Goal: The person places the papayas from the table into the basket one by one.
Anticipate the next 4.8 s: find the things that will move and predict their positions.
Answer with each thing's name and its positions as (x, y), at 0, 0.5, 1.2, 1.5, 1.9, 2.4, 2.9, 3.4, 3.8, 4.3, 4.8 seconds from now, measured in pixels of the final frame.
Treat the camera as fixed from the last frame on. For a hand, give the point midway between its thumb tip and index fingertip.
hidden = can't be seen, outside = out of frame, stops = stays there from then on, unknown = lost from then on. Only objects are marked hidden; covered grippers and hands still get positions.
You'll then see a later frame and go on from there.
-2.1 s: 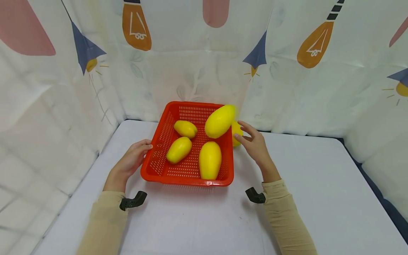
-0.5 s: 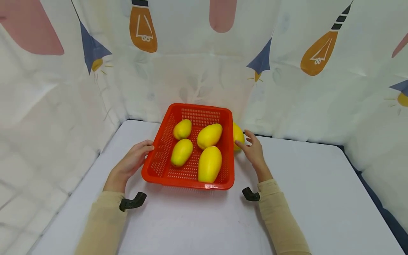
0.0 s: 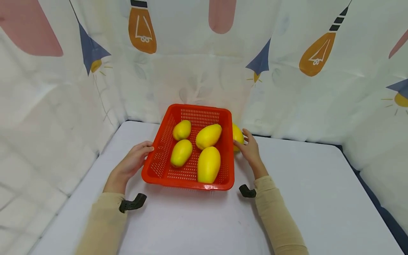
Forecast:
large yellow papaya: (237, 137) (237, 137) (237, 137) (238, 137) (238, 137) (239, 135) (240, 134) (241, 134) (242, 133) (244, 131) (244, 129)
right hand: (233, 135) (233, 136) (232, 136) (232, 137) (233, 136) (236, 134) (237, 134) (239, 134) (241, 133) (243, 132) (244, 130)

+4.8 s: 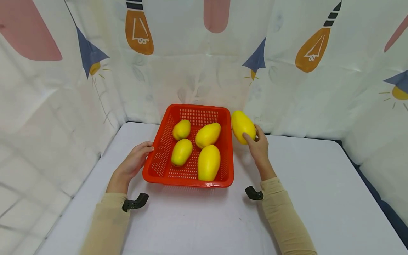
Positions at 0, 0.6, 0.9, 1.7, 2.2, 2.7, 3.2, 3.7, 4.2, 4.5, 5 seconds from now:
large yellow papaya: (243, 127) (243, 126) (242, 125) (235, 125) (232, 125) (227, 130) (225, 130) (224, 131) (193, 144) stops
right hand: (243, 128) (243, 127) (242, 126) (237, 126) (235, 126) (235, 125) (234, 123) (231, 122) (232, 121) (233, 123) (234, 126)

